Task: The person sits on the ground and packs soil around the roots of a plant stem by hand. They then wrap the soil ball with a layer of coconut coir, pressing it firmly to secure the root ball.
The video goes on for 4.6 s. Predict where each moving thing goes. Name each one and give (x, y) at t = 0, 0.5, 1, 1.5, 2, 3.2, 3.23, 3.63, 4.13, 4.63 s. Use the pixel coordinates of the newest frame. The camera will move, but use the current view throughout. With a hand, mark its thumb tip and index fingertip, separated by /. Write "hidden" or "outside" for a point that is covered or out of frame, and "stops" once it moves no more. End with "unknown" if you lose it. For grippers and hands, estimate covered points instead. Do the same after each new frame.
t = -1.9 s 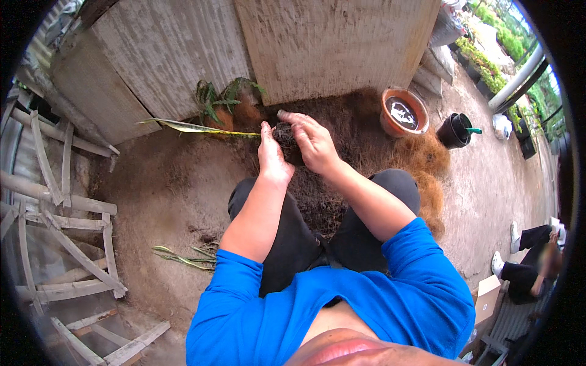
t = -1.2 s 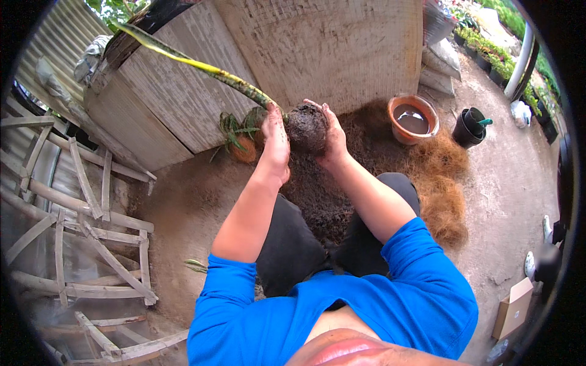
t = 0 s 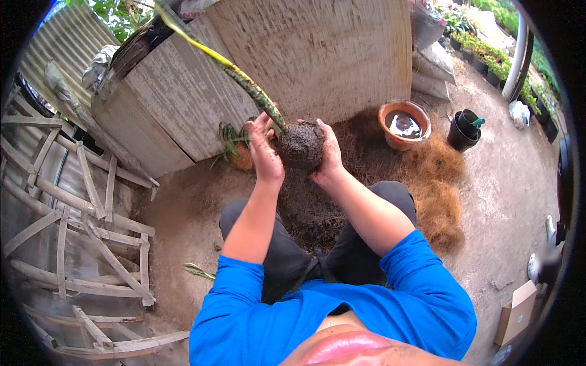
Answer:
snake plant with soil root ball: (301, 145) (299, 143) (289, 145) (282, 155) (277, 155) (306, 139) (308, 138) (309, 132) (294, 140) (286, 148)
left hand: (250, 124)/(278, 110) (263, 134)/(289, 124) (260, 139)/(283, 129) (261, 140)/(279, 134) (258, 137)/(278, 130) (298, 139)/(296, 125) (299, 139)/(297, 124) (315, 130)/(302, 120) (261, 119)/(291, 119) (260, 136)/(279, 133)
right hand: (322, 119)/(302, 121) (322, 127)/(304, 122) (286, 142)/(291, 125) (291, 135)/(284, 126) (284, 146)/(280, 136) (322, 122)/(308, 119) (324, 121)/(309, 117) (326, 121)/(315, 115) (304, 142)/(302, 118) (292, 134)/(289, 130)

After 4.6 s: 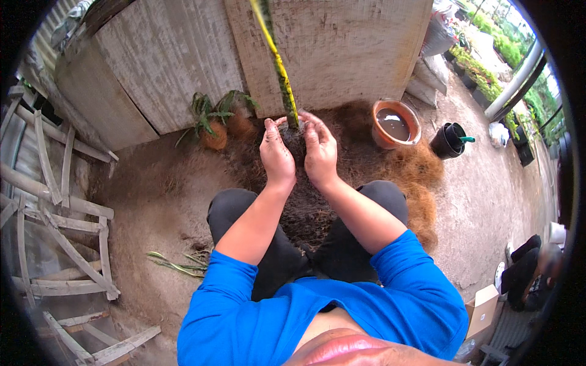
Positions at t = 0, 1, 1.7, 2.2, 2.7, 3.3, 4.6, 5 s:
snake plant with soil root ball: (294, 140) (301, 136) (302, 137) (300, 134) (302, 137) (301, 138) (304, 152) (299, 138)
left hand: (266, 121)/(285, 119) (271, 120)/(290, 106) (286, 143)/(294, 114) (284, 128)/(293, 110) (290, 142)/(294, 116) (288, 138)/(296, 116) (297, 164)/(300, 132) (270, 132)/(287, 109)
right hand: (307, 125)/(300, 119) (315, 109)/(300, 116) (314, 109)/(300, 117) (313, 108)/(299, 114) (312, 112)/(303, 118) (313, 110)/(297, 118) (307, 124)/(299, 125) (318, 111)/(304, 112)

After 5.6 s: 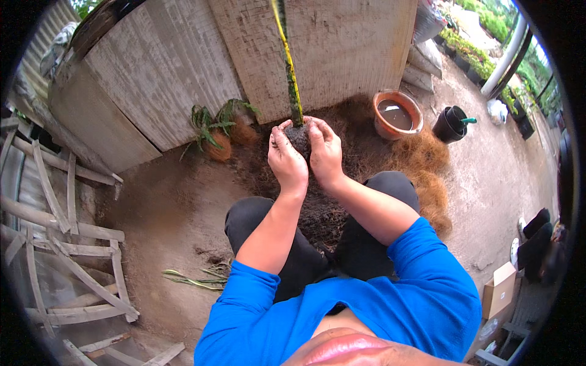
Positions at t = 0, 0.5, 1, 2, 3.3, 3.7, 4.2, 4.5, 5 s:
snake plant with soil root ball: (298, 139) (265, 136) (214, 143) (226, 141) (258, 138) (266, 140) (276, 141) (269, 144) (273, 145)
clump of brown coconut coir: hidden hidden hidden hidden (425, 211) (425, 211) (418, 222) (411, 212) (412, 212)
left hand: (272, 129)/(290, 123) (227, 130)/(252, 113) (178, 154)/(189, 131) (203, 138)/(225, 120) (257, 131)/(269, 126) unknown
right hand: (312, 124)/(303, 120) (285, 82)/(270, 84) (308, 162)/(310, 152) (352, 114)/(351, 111) (442, 235)/(445, 220) (434, 235)/(438, 230) (430, 235)/(428, 233) (421, 219)/(417, 223) (437, 224)/(431, 229)

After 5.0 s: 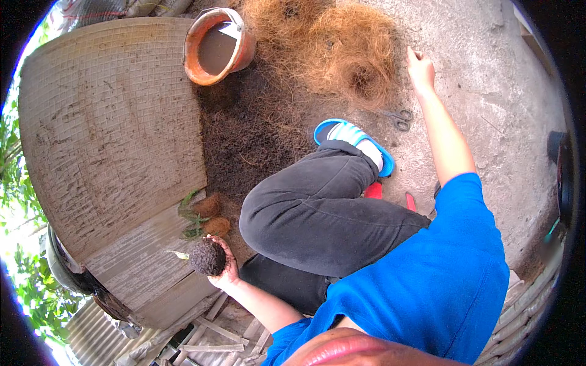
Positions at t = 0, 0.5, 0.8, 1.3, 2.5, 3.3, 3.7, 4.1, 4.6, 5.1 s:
snake plant with soil root ball: (207, 256) (208, 259) (209, 259) (210, 259) (213, 262) (207, 291) (208, 286) (204, 296) (206, 293) (204, 290)
clump of brown coconut coir: (363, 71) (361, 65) (370, 70) (359, 65) (358, 61) (326, 60) (151, 161) (172, 232) (182, 250) (179, 255)
right hand: (402, 48)/(405, 56) (382, 42)/(383, 41) (390, 67)/(393, 59) (373, 87)/(374, 82) (373, 81)/(371, 51) (339, 54)/(341, 38) (148, 110)/(150, 133) (152, 216)/(157, 225) (158, 246)/(156, 245) (161, 264)/(156, 240)

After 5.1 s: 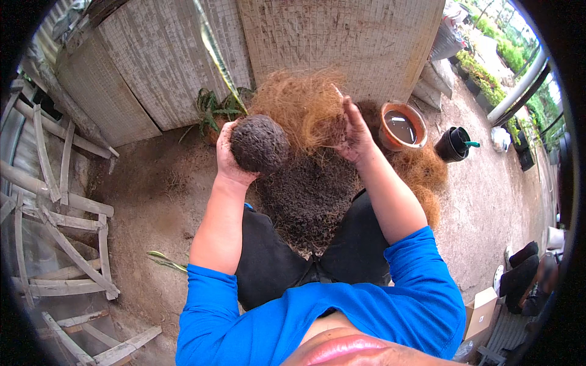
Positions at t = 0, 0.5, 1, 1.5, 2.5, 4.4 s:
snake plant with soil root ball: (259, 143) (244, 139) (237, 136) (265, 140) (270, 140) (336, 118)
clump of brown coconut coir: (300, 110) (304, 116) (319, 111) (307, 123) (303, 124) (284, 128)
left hand: (236, 121)/(260, 115) (225, 119)/(249, 110) (214, 119)/(235, 108) (244, 117)/(266, 112) (240, 121)/(251, 119) (221, 113)/(229, 89)
right hand: (340, 101)/(328, 89) (341, 108)/(333, 88) (339, 105)/(341, 93) (327, 117)/(317, 99) (322, 116)/(314, 101) (361, 109)/(334, 97)

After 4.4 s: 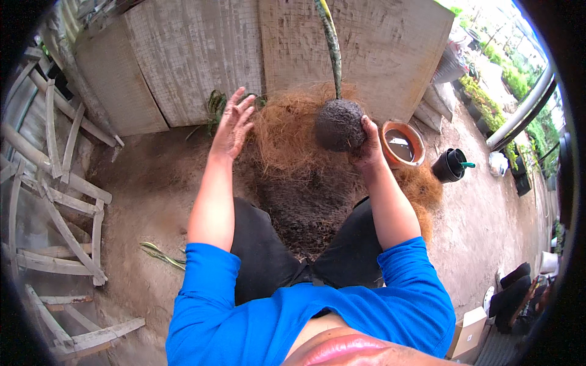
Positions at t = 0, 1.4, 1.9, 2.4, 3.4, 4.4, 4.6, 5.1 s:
snake plant with soil root ball: (340, 125) (320, 122) (315, 123) (330, 112) (320, 113) (292, 124) (288, 127) (286, 130)
clump of brown coconut coir: (293, 130) (298, 138) (291, 134) (315, 121) (319, 108) (294, 128) (290, 132) (288, 134)
left hand: (238, 109)/(246, 91) (285, 121)/(289, 110) (278, 118)/(279, 111) (296, 124)/(297, 108) (338, 158)/(322, 123) (267, 107)/(273, 108) (259, 110)/(274, 106) (254, 113)/(278, 109)
right hand: (363, 118)/(340, 107) (313, 131)/(335, 104) (308, 131)/(329, 104) (323, 115)/(335, 103) (340, 114)/(327, 101) (314, 119)/(309, 105) (310, 123)/(303, 111) (309, 131)/(308, 116)

